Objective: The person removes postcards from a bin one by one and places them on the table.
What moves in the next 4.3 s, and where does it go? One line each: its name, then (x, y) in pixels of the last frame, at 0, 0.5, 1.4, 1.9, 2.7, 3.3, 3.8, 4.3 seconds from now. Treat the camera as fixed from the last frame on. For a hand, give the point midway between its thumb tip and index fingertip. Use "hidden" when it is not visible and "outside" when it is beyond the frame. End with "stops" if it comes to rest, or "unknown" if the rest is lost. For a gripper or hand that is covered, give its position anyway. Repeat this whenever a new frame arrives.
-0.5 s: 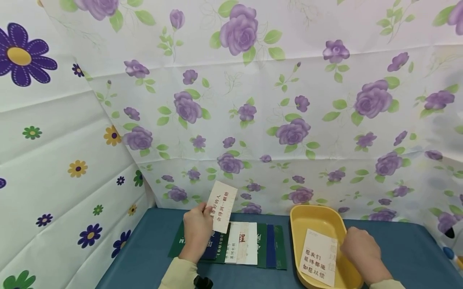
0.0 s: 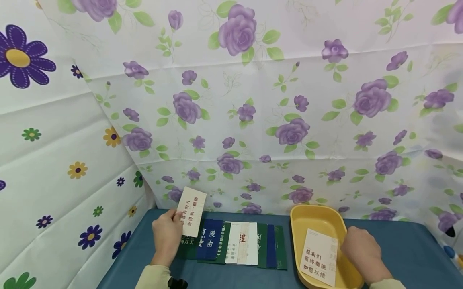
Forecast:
cream postcard with two lines of red characters: (190, 211) (173, 226) (179, 237) stops
left hand: (179, 209) (162, 222) (167, 236) (167, 238) (185, 209) (246, 202) (292, 218) (319, 245)

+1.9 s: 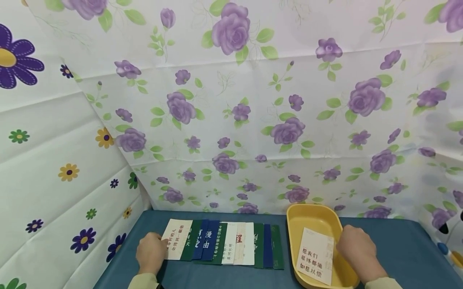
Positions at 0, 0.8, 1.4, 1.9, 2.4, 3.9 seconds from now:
left hand: (163, 239) (181, 210) (242, 202) (288, 218) (316, 244) (305, 241)

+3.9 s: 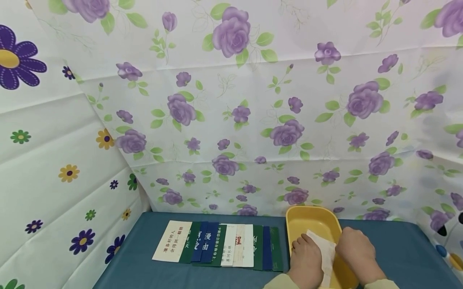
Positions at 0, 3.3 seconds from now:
cream postcard with three lines of red characters: (321, 256) (167, 240)
left hand: (304, 243) (155, 238)

